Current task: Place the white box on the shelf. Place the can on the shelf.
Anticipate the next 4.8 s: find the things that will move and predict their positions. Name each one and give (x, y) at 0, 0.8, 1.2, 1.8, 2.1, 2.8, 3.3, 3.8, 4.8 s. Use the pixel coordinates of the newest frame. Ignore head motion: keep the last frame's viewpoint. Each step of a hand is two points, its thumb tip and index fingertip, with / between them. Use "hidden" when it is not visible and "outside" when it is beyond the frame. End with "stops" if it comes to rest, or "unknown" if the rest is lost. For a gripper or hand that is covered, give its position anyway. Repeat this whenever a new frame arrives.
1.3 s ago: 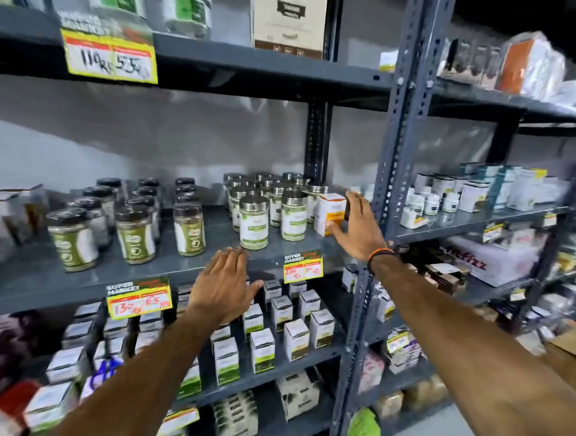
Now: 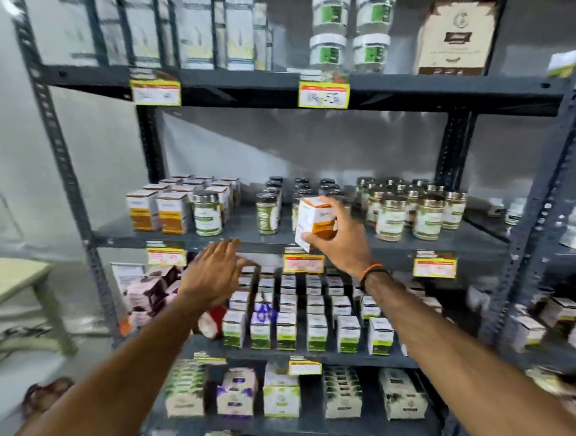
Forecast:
white and orange turmeric box: (315, 223) (233, 213) (230, 211) hidden hidden (233, 215) stops
silver-lidded can with white and green label: (207, 214) (207, 214) (207, 214) (204, 212) (193, 200) (378, 223) (490, 227) (477, 223) (469, 219)
left hand: (241, 258)/(235, 242) (128, 246)/(112, 236) (137, 243)/(130, 225) (140, 245)/(134, 224) (137, 244)/(133, 224) (231, 250)/(225, 234) (393, 247)/(379, 232) (386, 248)/(371, 233) (385, 248)/(370, 234)
right hand: (303, 236)/(319, 200) (213, 222)/(238, 196) (212, 215)/(240, 189) (188, 204)/(216, 190) (180, 192)/(207, 177) (373, 209)/(389, 192) (482, 216)/(497, 200) (470, 215)/(487, 199) (452, 237)/(467, 231)

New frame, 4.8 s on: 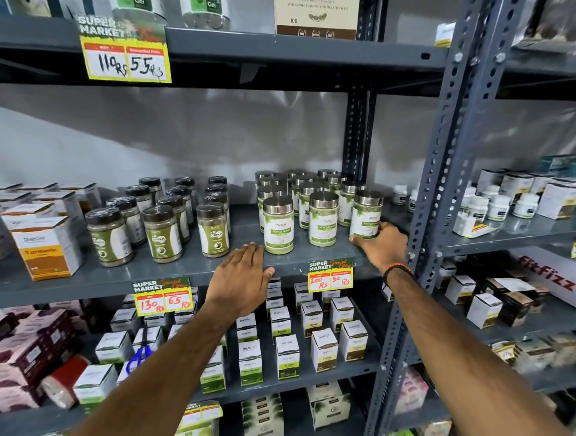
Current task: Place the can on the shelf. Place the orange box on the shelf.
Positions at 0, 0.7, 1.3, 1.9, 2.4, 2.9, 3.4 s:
white and orange turmeric box: (47, 248) (47, 248) (47, 248) (47, 248) (45, 245) outside outside
left hand: (269, 267)/(257, 247) (268, 275)/(259, 246) outside outside outside outside outside
right hand: (350, 239)/(367, 230) (357, 235)/(382, 231) (137, 275)/(143, 265) (33, 280)/(76, 253) (25, 267)/(64, 250) outside/(21, 261) outside/(5, 268)

